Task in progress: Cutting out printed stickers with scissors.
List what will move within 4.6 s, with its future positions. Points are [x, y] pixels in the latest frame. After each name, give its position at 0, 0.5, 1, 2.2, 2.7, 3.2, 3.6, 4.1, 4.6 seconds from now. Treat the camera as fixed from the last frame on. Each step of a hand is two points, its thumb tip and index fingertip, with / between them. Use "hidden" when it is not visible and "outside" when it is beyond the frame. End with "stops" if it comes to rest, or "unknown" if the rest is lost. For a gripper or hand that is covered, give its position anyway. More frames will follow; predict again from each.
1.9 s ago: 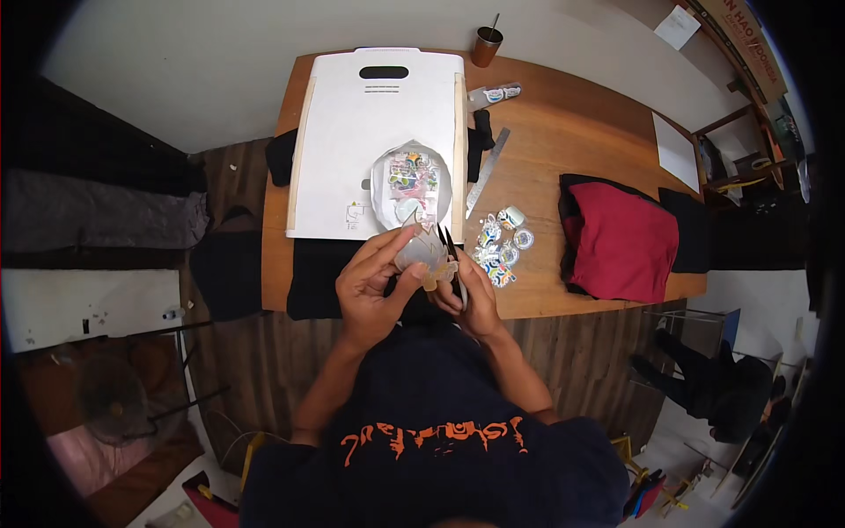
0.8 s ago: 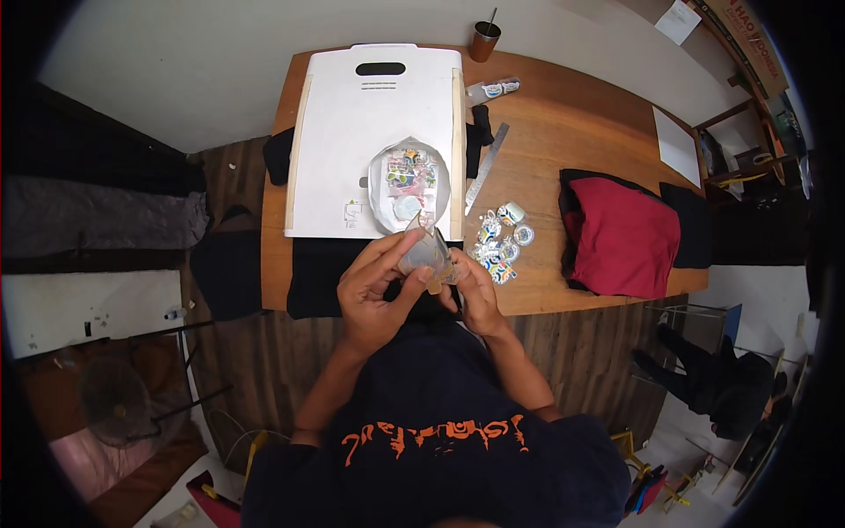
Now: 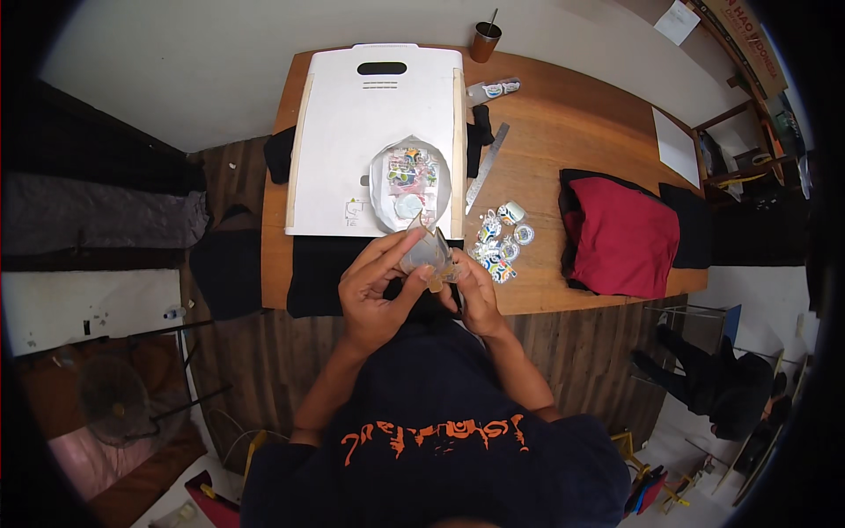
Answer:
black scissors: [449, 260] [451, 261] [469, 249] [478, 240] [460, 248] [440, 256] [435, 271] stops
translucent sticker sheet with gold and grey prints: [426, 257] [428, 257] [427, 252] [430, 254] [412, 240] [397, 227] stops
left hand: [419, 268]/[409, 227] [419, 269]/[411, 229] [410, 257]/[406, 219] [419, 265]/[404, 222] [401, 241]/[382, 207] [397, 242]/[391, 216] [400, 247]/[389, 216] [402, 247]/[390, 212] unknown
right hand: [460, 263]/[428, 267] [461, 264]/[428, 269] [483, 240]/[446, 248] [435, 236]/[437, 232] [425, 258]/[429, 257] [443, 250]/[418, 253] [442, 272]/[419, 283] [440, 275]/[419, 288] unknown

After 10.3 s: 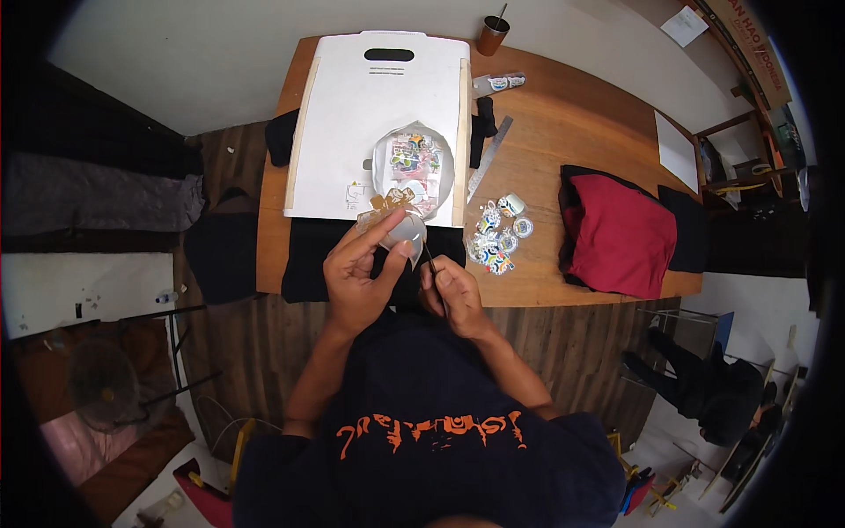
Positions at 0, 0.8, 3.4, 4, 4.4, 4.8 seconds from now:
right hand: [438, 272]/[418, 282] [436, 273]/[418, 283] [441, 268]/[422, 279] [441, 268]/[422, 277] [434, 270]/[420, 273] [421, 259]/[418, 242]

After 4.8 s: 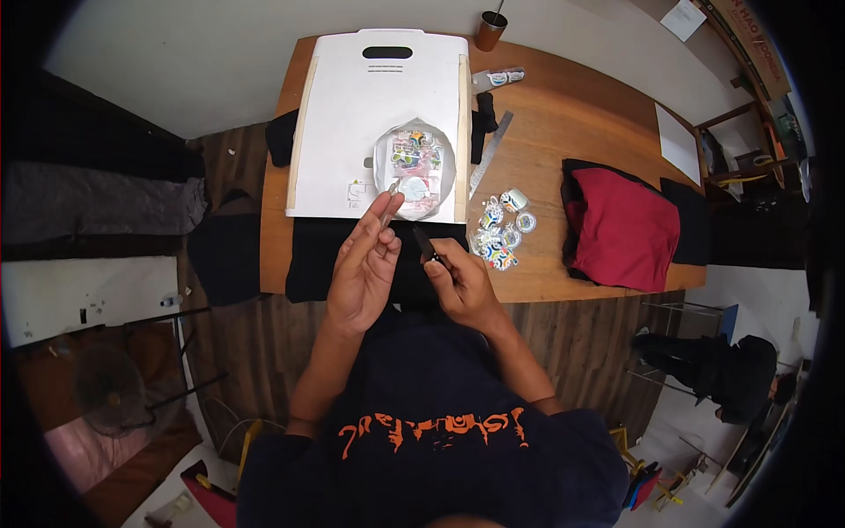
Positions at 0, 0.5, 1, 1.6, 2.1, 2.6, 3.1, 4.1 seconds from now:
black scissors: [428, 252] [428, 250] [432, 260] [437, 255] [441, 253] [443, 251] [451, 250] hidden
translucent sticker sheet with gold and grey prints: [388, 214] [382, 216] [392, 215] [404, 216] [409, 215] stops
left hand: [367, 220]/[379, 188] [383, 232]/[370, 192] [396, 235]/[387, 196] [407, 236]/[400, 197] [410, 235]/[404, 195] [414, 231]/[407, 193] stops
right hand: [420, 261]/[416, 244] [421, 258]/[418, 245] [430, 271]/[420, 275] [439, 264]/[424, 272] [442, 262]/[429, 271] [445, 258]/[432, 268] [452, 260]/[439, 269] unknown

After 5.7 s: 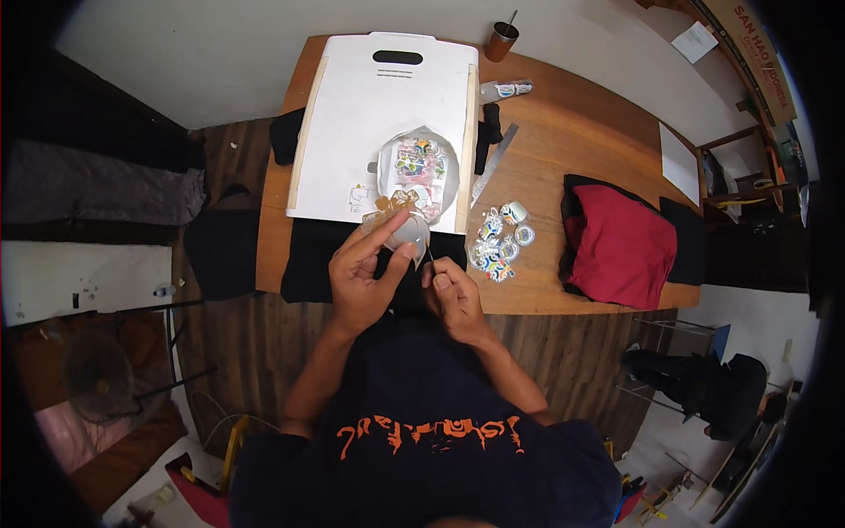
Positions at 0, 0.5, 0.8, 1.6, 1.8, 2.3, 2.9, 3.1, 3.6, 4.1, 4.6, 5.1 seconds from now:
black scissors: hidden [438, 261] [439, 257] [442, 254] [443, 253] [439, 249] [440, 251] [438, 249] [420, 274] stops
translucent sticker sheet with gold and grey prints: [403, 226] [400, 222] [401, 221] [412, 224] [412, 223] [406, 217] [407, 219] [406, 218] [390, 244] stops
left hand: [405, 245]/[400, 206] [404, 242]/[397, 202] [407, 241]/[400, 200] [418, 244]/[407, 204] [421, 240]/[410, 199] [411, 238]/[402, 197] [410, 240]/[403, 200] [410, 237]/[403, 198] [391, 262]/[388, 224] stops

